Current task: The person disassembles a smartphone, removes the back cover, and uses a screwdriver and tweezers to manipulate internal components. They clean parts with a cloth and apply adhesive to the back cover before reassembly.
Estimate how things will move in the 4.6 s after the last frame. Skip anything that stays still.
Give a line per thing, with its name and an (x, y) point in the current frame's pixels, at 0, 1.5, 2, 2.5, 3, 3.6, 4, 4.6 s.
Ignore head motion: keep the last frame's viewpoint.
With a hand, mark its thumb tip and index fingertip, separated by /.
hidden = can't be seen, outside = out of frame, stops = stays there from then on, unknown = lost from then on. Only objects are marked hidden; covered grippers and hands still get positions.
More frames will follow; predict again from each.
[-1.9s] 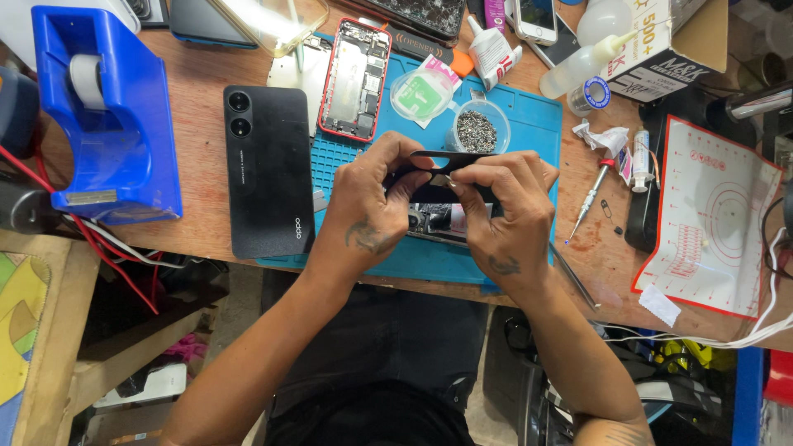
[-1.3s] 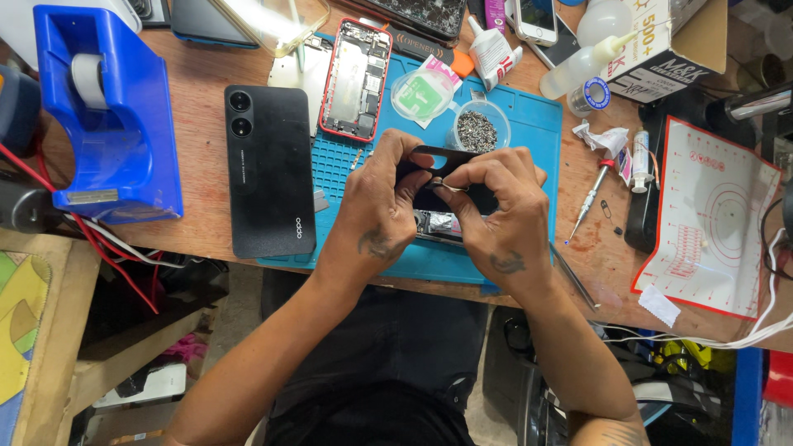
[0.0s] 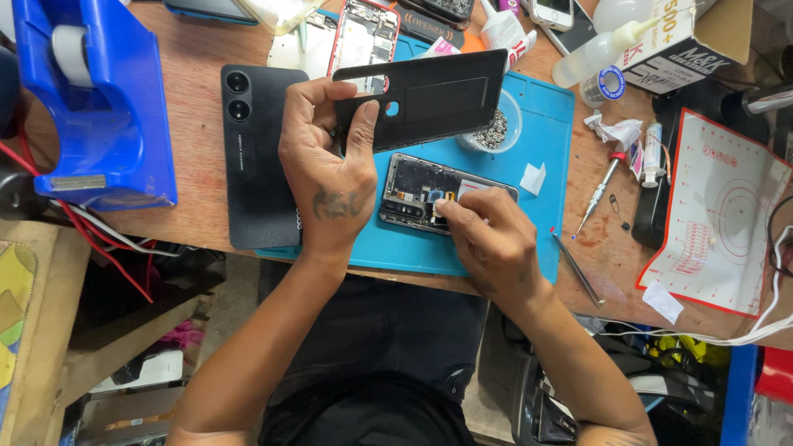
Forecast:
right hand: (448, 210)/(441, 200) (441, 214)/(433, 199) (454, 232)/(429, 200) (449, 239)/(425, 209) (447, 248)/(427, 213) (428, 255)/(427, 220) (449, 245)/(429, 216) (446, 249)/(426, 223)

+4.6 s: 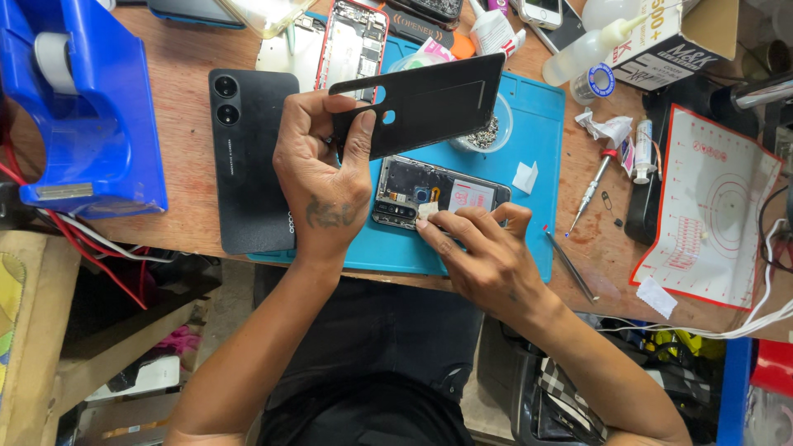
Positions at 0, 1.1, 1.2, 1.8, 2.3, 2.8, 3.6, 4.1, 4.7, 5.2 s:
black phone back cover: (418, 105) (418, 104) (418, 104) (348, 121) (299, 129) (290, 132) stops
metal tweezers: (570, 265) (570, 265) (570, 265) (564, 256) (560, 251) (568, 258) (568, 258) (576, 255) (539, 256) (504, 229)
left hand: (373, 112)/(352, 107) (374, 111)/(354, 104) (376, 112)/(353, 104) (313, 154)/(260, 136) (280, 157)/(218, 112) (376, 230)/(359, 203) (565, 276)/(593, 232) (418, 243)/(435, 222) (417, 253)/(432, 221) (409, 252)/(429, 214)
right hand: (442, 248)/(421, 223) (439, 244)/(421, 221) (438, 246)/(420, 220) (545, 199)/(545, 182) (564, 264)/(576, 252) (570, 268)/(595, 232) (679, 229)/(715, 213) (588, 261)/(598, 254) (516, 256)/(513, 228) (501, 240)/(487, 200)

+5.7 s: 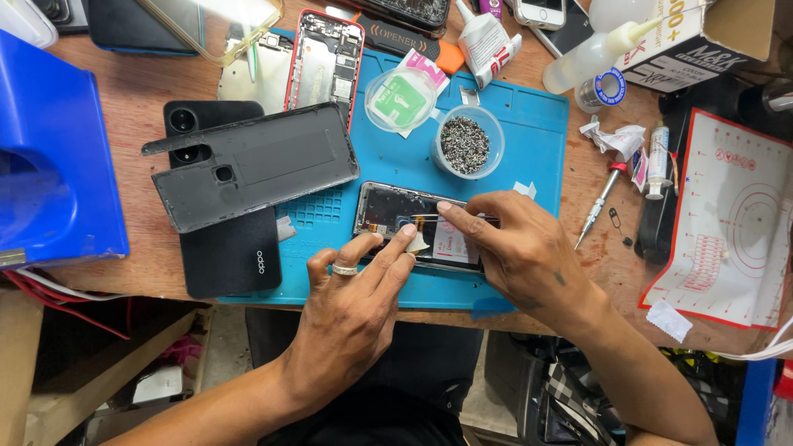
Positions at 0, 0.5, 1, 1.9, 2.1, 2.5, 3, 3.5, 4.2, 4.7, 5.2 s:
metal tweezers: (465, 218) (460, 221) (462, 214) (458, 233) (454, 227) (452, 224) (447, 224) (430, 222) (426, 220) (439, 224) (445, 224)
left hand: (387, 288)/(406, 252) (389, 288)/(407, 253) (391, 289)/(407, 254) (403, 312)/(395, 306) (419, 315)/(414, 295) (422, 310)/(412, 278) (418, 307)/(410, 276) (416, 310)/(411, 287) (418, 309)/(408, 270) (416, 308)/(407, 275) (415, 308)/(406, 277)
right hand: (477, 241)/(441, 203) (464, 240)/(436, 211) (468, 231)/(446, 202) (466, 252)/(445, 230) (462, 249)/(435, 222) (458, 249)/(430, 218) (456, 244)/(429, 220) (457, 235)/(433, 217) (457, 240)/(432, 216) (441, 245)/(433, 212) (435, 245)/(435, 217)

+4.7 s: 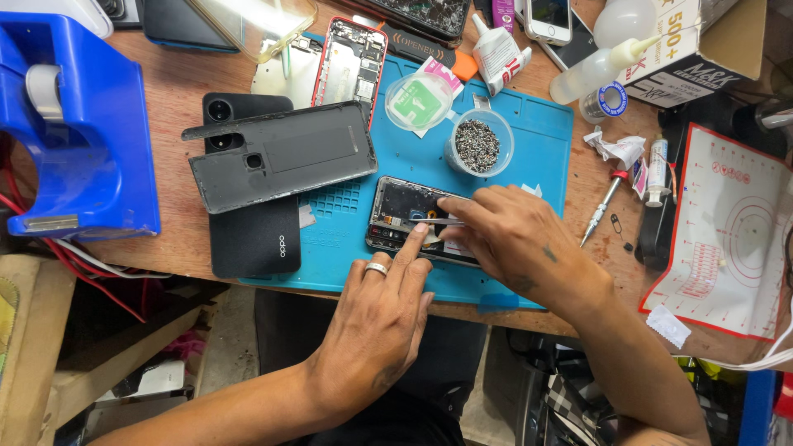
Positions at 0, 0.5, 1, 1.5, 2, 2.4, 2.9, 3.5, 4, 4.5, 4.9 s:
metal tweezers: (451, 222) (457, 223) (457, 222) (449, 226) (470, 281) (492, 327) (492, 255) (479, 247) (457, 233) (481, 244) (455, 241)
left hand: (429, 298)/(421, 267) (429, 299)/(421, 268) (429, 297)/(419, 271) (425, 298)/(418, 271) (443, 313)/(435, 277) (468, 326)/(447, 327) (423, 263)/(408, 254) (443, 245)/(432, 241) (433, 234)/(429, 227) stops
right hand: (453, 239)/(448, 207) (448, 240)/(448, 213) (451, 237)/(446, 214) (443, 237)/(440, 216) (479, 295)/(473, 281) (488, 335)/(483, 318) (476, 263)/(480, 247) (462, 253)/(465, 237) (471, 256)/(458, 225) (475, 258)/(451, 230) (478, 257)/(461, 232)

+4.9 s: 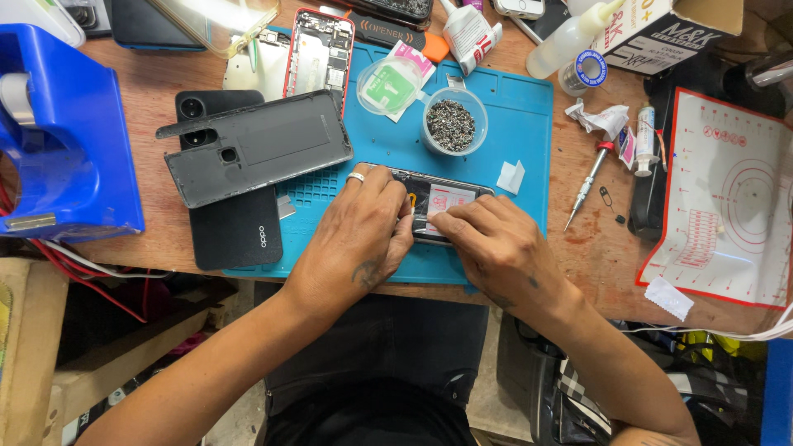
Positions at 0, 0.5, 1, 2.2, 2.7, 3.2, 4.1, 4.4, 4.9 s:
metal tweezers: (431, 224) (456, 227) (454, 228) (446, 227) (447, 227) (455, 224) stops

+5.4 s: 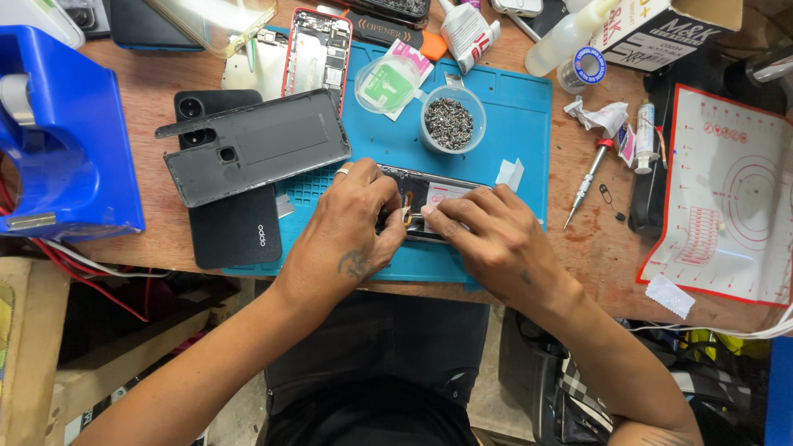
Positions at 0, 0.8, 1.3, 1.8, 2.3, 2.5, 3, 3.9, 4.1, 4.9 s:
metal tweezers: (456, 222) (449, 210) (454, 212) (437, 206) (450, 225) (448, 225) (457, 223) (448, 227) stops
left hand: (402, 214)/(391, 212) (412, 219)/(393, 211) (404, 213)/(393, 211) (402, 214)/(393, 212) (405, 209)/(392, 209) (404, 211)/(391, 210) (402, 204)/(391, 205) (399, 208)/(391, 203) (399, 207)/(393, 202) (380, 215)/(394, 202)
right hand: (454, 234)/(429, 209) (443, 222)/(426, 202) (445, 223)/(427, 203) (457, 222)/(437, 200) (445, 240)/(419, 215) (439, 241)/(417, 216) (437, 244)/(416, 218) (442, 241)/(415, 216) stops

